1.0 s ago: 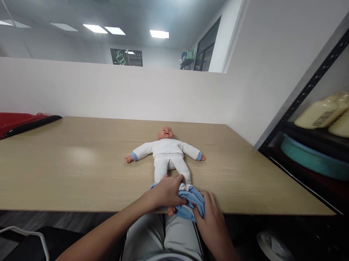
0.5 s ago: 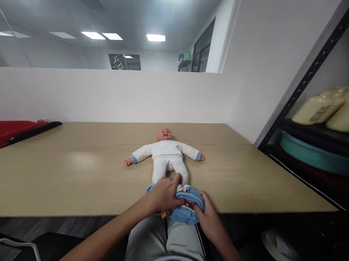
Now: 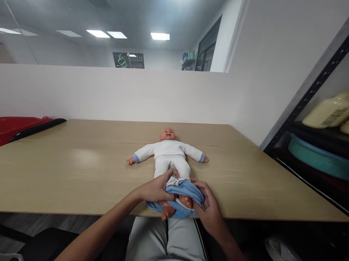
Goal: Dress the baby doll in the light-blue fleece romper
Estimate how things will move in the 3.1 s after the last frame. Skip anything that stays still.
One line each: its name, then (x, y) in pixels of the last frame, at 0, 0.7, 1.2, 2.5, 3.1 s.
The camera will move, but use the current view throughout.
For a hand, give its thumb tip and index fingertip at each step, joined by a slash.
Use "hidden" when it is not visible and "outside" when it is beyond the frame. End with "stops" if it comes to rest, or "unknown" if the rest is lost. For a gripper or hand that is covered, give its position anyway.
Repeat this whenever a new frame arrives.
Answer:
baby doll in white clothes: (170, 154) (168, 154) (168, 150) (168, 150) (169, 146)
light-blue fleece romper: (180, 197) (173, 179) (172, 172) (172, 163) (171, 162)
left hand: (173, 200)/(179, 182) (179, 170)/(178, 164) (158, 170)/(156, 170) (161, 155)/(163, 154) (156, 158)/(159, 155)
right hand: (191, 198)/(191, 186) (191, 177)/(179, 170) (178, 155)/(177, 157) (180, 153)/(181, 155) (188, 160)/(185, 156)

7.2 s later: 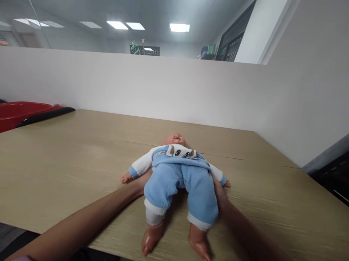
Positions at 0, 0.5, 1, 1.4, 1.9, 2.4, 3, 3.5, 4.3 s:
baby doll in white clothes: (179, 161) (182, 163) (180, 165) (176, 160) (173, 156) (168, 148) (168, 148) (168, 148) (163, 145)
light-blue fleece romper: (181, 178) (187, 181) (185, 187) (177, 179) (174, 178) (173, 176) (177, 170) (176, 168) (175, 167)
right hand: (209, 166)/(198, 169) (207, 168)/(207, 176) (205, 172)/(201, 167) (198, 172)/(197, 169) (193, 166)/(194, 164) (176, 160)/(178, 158) (177, 147)/(180, 149) (176, 142)/(179, 138) (158, 137)/(152, 134)

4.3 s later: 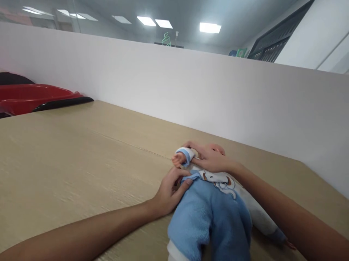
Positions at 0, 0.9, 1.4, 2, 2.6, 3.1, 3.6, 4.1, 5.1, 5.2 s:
baby doll in white clothes: (213, 191) (207, 193) (207, 197) (204, 195) (208, 196) (205, 193) (204, 197) (208, 196) (213, 197) (214, 198)
light-blue fleece romper: (211, 210) (201, 213) (201, 212) (198, 211) (201, 210) (199, 210) (194, 212) (193, 213) (196, 215) (196, 215)
left hand: (191, 181)/(191, 179) (181, 160)/(176, 161) (181, 183)/(175, 176) (171, 197)/(179, 191) (158, 181)/(157, 171) (161, 178)/(158, 167) (161, 174)/(157, 165) (238, 212)/(239, 204) (251, 217)/(251, 215) (252, 211)/(250, 210)

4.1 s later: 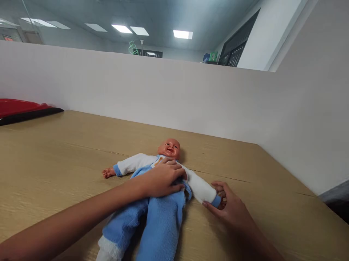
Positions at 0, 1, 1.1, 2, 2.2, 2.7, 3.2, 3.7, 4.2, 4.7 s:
baby doll in white clothes: (163, 181) (158, 179) (157, 179) (157, 183) (159, 182) (156, 181) (156, 180) (155, 179) (160, 178) (158, 178)
left hand: (184, 189)/(187, 183) (187, 189)/(191, 189) (187, 184)/(190, 184) (185, 172)/(186, 171) (181, 172)/(185, 169) (178, 160)/(183, 163) (174, 159)/(179, 161) (170, 158)/(175, 159) (168, 157)/(172, 155) (139, 170)/(142, 170)
right hand: (206, 201)/(213, 186) (182, 184)/(183, 173) (181, 186)/(181, 172) (192, 174)/(193, 178) (190, 174)/(196, 176) unknown

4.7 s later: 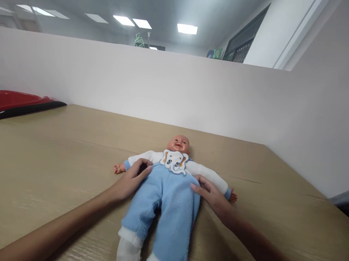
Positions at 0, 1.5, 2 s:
left hand: (150, 169)/(152, 168) (147, 248)/(135, 235) outside
right hand: (190, 185)/(190, 186) (189, 206)/(179, 194) (185, 206)/(176, 194)

